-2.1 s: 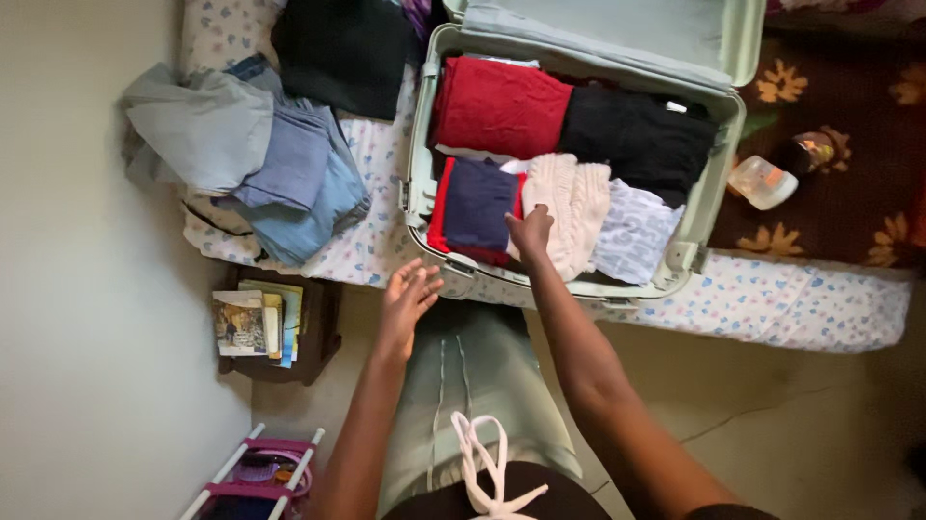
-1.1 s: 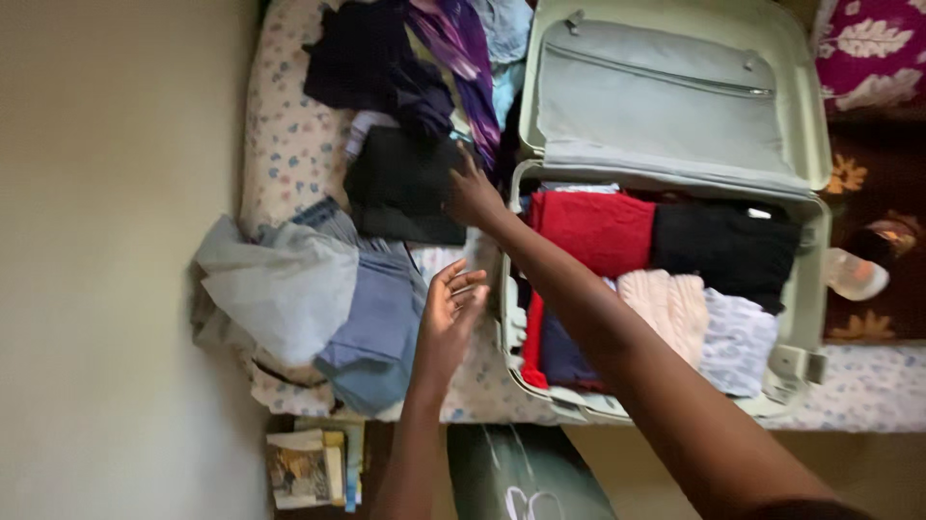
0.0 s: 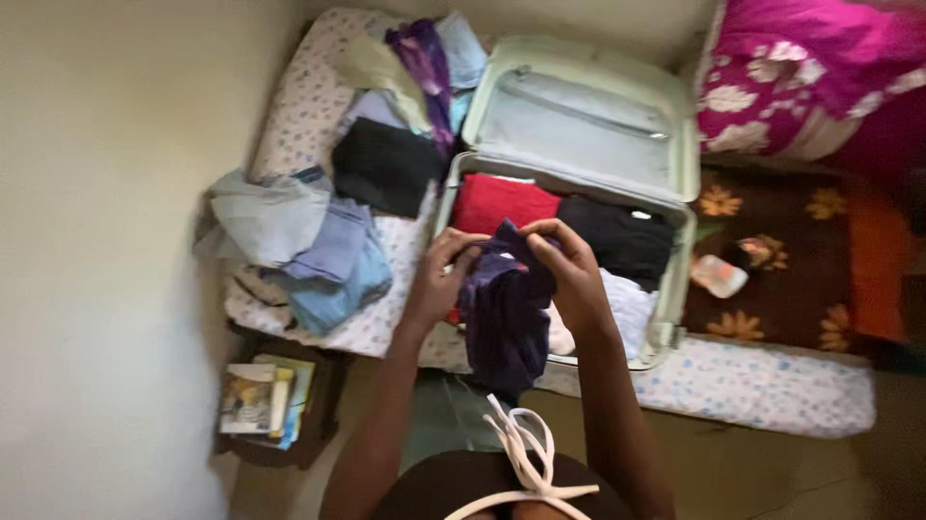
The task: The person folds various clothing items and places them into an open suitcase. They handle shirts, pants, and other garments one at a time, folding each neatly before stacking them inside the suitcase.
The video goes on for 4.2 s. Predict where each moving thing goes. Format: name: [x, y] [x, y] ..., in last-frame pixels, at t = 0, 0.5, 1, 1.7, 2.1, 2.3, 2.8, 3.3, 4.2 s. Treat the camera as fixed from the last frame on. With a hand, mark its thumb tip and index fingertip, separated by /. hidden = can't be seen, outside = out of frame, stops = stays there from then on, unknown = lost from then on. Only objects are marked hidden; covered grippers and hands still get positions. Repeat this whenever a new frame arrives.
dark purple top: [506, 306] [486, 256] [489, 228] [507, 291] [519, 318] [524, 304] [536, 292] [508, 271] [482, 297]
left hand: [476, 253]/[484, 246] [463, 204]/[482, 205] [472, 257]/[463, 227] [527, 264]/[532, 254] [547, 268]/[553, 269] [530, 255]/[538, 259] [512, 254]/[521, 242] [566, 328]/[602, 317] [427, 256]/[432, 269]
right hand: [534, 240]/[528, 236] [547, 310]/[550, 282] [544, 227]/[520, 223] [577, 263]/[591, 251] [557, 278]/[553, 279] [578, 280]/[571, 280] [635, 278]/[645, 278] [529, 259]/[519, 252] [589, 311]/[580, 282]

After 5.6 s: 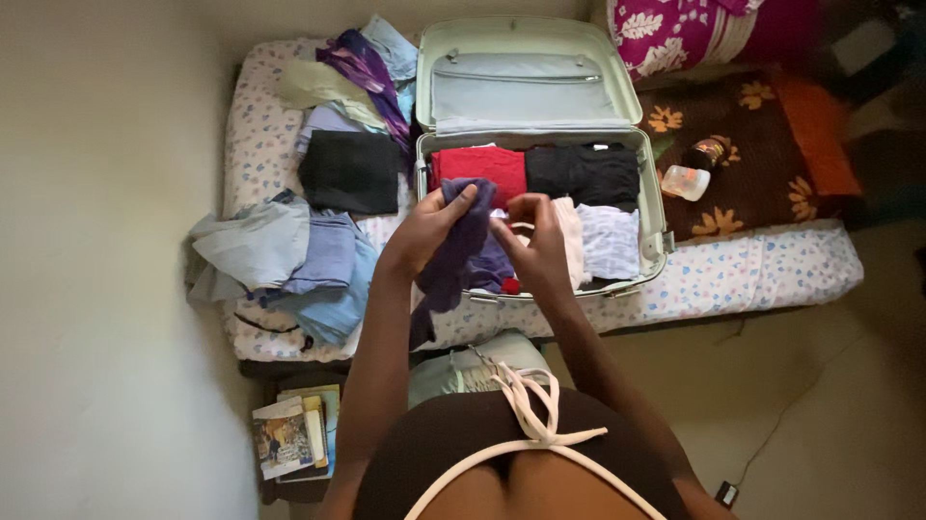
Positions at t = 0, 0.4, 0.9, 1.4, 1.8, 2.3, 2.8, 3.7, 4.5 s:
dark purple top: [454, 248] [465, 208] [512, 241] [490, 235] [544, 217] [476, 282] [486, 259] [465, 228] [493, 240]
left hand: [471, 188]/[485, 202] [525, 241]/[503, 228] [507, 243]/[500, 230] [442, 213]/[455, 213] [423, 213]/[411, 202] [477, 212]/[494, 214] [451, 234]/[456, 216] [541, 247]/[535, 232] [430, 210]/[429, 216]
right hand: [493, 222]/[503, 209] [502, 222]/[478, 219] [472, 160]/[457, 148] [523, 232]/[509, 224] [709, 175]/[680, 156] [512, 252]/[514, 230] [516, 225]/[510, 236] [510, 222]/[494, 217] [569, 199]/[562, 181]

